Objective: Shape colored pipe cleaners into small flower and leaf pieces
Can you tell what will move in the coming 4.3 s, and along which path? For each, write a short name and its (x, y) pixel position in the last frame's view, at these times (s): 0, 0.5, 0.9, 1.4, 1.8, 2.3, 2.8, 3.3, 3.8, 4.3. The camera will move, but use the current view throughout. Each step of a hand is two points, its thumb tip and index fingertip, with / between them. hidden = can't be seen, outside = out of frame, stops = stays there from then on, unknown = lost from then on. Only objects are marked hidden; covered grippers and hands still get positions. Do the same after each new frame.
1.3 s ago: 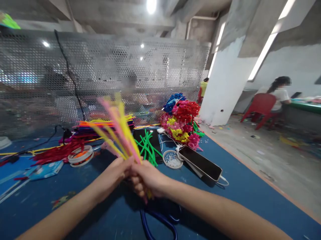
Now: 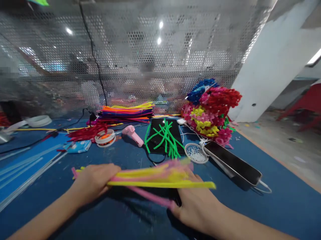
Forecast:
bundle of pink and yellow pipe cleaners: (140, 177) (133, 193) (133, 191) (128, 195) (126, 196) (127, 197) (127, 197) (127, 198) (113, 183) (97, 183)
blue-handled scissors: hidden (178, 140) (146, 121) (138, 125) (143, 124) (143, 124) (143, 124) (143, 119) (175, 130) (227, 204)
left hand: (118, 173)/(119, 173) (121, 196)/(124, 187) (119, 195)/(123, 186) (120, 214)/(135, 185) (124, 207)/(133, 183) (124, 206)/(132, 182) (123, 204)/(131, 182) (130, 212)/(141, 197) (115, 184)/(124, 181) (126, 178)/(132, 170)
right hand: (172, 198)/(170, 185) (184, 152)/(178, 143) (150, 121)/(146, 120) (140, 126)/(136, 124) (140, 159)/(140, 159) (138, 163)/(140, 164) (152, 120)/(149, 118) (145, 121)/(145, 117) (173, 130)/(178, 126) (228, 208)/(215, 184)

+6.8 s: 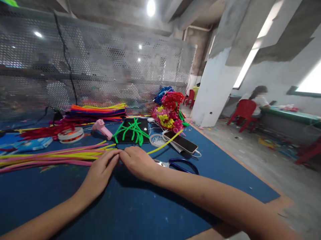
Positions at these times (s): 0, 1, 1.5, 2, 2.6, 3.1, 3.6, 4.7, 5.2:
single yellow pipe cleaner: (156, 149) (134, 147) (157, 147) (156, 149) (157, 147) (156, 147) (154, 143) (155, 131) (155, 130)
left hand: (120, 156)/(125, 152) (111, 149)/(111, 150) (116, 151)/(116, 150) (119, 154)/(120, 152) (126, 171)/(130, 149) (121, 158)/(125, 145) (125, 143)/(126, 142) (130, 139)/(133, 141) (129, 138)/(132, 141)
right hand: (124, 160)/(125, 159) (145, 150)/(150, 132) unknown

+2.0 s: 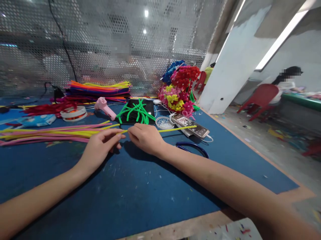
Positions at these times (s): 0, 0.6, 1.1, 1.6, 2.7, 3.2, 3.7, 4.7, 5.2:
single yellow pipe cleaner: (163, 131) (165, 129) (164, 128) (162, 124) (163, 112) (163, 110) (163, 110) (159, 111) (157, 107)
left hand: (123, 134)/(124, 132) (130, 151)/(135, 129) (125, 138)/(129, 124) (129, 122)/(130, 122) (135, 119)/(137, 121) (134, 118)/(136, 121) (134, 121)/(137, 120) (134, 120)/(135, 116) (133, 109)/(133, 112)
right hand: (129, 132)/(131, 135) (132, 128)/(136, 132) (131, 127)/(130, 126) (132, 122)/(133, 125) (138, 117)/(140, 120) (137, 116)/(138, 119) (137, 115)/(141, 121) (135, 117)/(136, 121) (130, 110)/(128, 123)

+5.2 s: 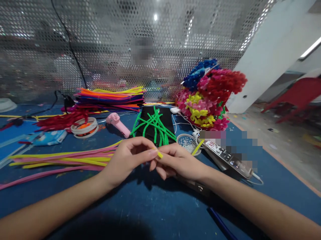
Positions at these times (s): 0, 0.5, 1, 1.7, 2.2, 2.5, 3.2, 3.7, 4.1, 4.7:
single yellow pipe cleaner: (194, 153) (162, 166) (205, 171) (186, 174) (163, 159) (188, 188) (152, 153) (155, 147) (153, 147) (155, 152)
left hand: (157, 151)/(156, 154) (156, 148)/(150, 156) (156, 151)/(149, 162) (156, 151)/(158, 148) (157, 154)/(159, 151) (151, 164)/(166, 158) (150, 146)/(152, 142) (155, 150)/(154, 148) (151, 143)/(150, 140) (153, 147)/(151, 146)
right hand: (153, 153)/(151, 170) (152, 154)/(154, 163) (155, 158)/(156, 159) (155, 148)/(161, 156) (155, 153)/(165, 159) (152, 156)/(161, 163) (162, 153)/(155, 154) (166, 150)/(161, 148) (161, 151)/(156, 152) (166, 162)/(160, 158)

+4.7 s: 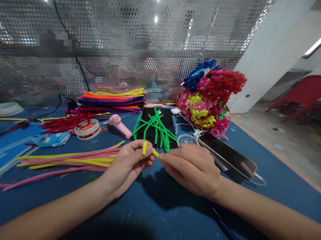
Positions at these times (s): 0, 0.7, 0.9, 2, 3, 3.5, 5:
single yellow pipe cleaner: (154, 153) (157, 150) (156, 150) (158, 150) (154, 154) (193, 203) (163, 160)
left hand: (153, 147)/(151, 146) (158, 157)/(163, 148) (157, 155)/(161, 150) (154, 155)/(158, 157) (153, 155)/(155, 157) (151, 181)/(156, 184) (155, 159)/(155, 164)
right hand: (165, 162)/(160, 158) (159, 156)/(160, 159) (158, 159)/(158, 159) (160, 152)/(158, 156) (159, 151)/(157, 158) (158, 176)/(163, 182) (163, 163)/(160, 162)

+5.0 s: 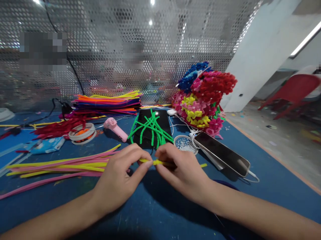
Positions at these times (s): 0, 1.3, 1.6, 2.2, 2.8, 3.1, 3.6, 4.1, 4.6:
single yellow pipe cleaner: (158, 163) (147, 166) (144, 193) (150, 196) (157, 231) (148, 228) (143, 216) (145, 216) (143, 219)
left hand: (150, 162)/(150, 167) (143, 148)/(143, 150) (146, 148)/(146, 144) (154, 167)/(147, 160) (155, 180)/(143, 163) (152, 179)/(146, 163) (151, 171)/(143, 163) (149, 169)/(137, 162) (151, 172)/(143, 167)
right hand: (158, 165)/(155, 164) (149, 174)/(147, 181) (151, 164)/(154, 178) (149, 163)/(152, 167) (147, 176)/(150, 177) (149, 174)/(153, 178) (149, 173)/(156, 169) (151, 170)/(162, 165) (150, 175)/(146, 172)

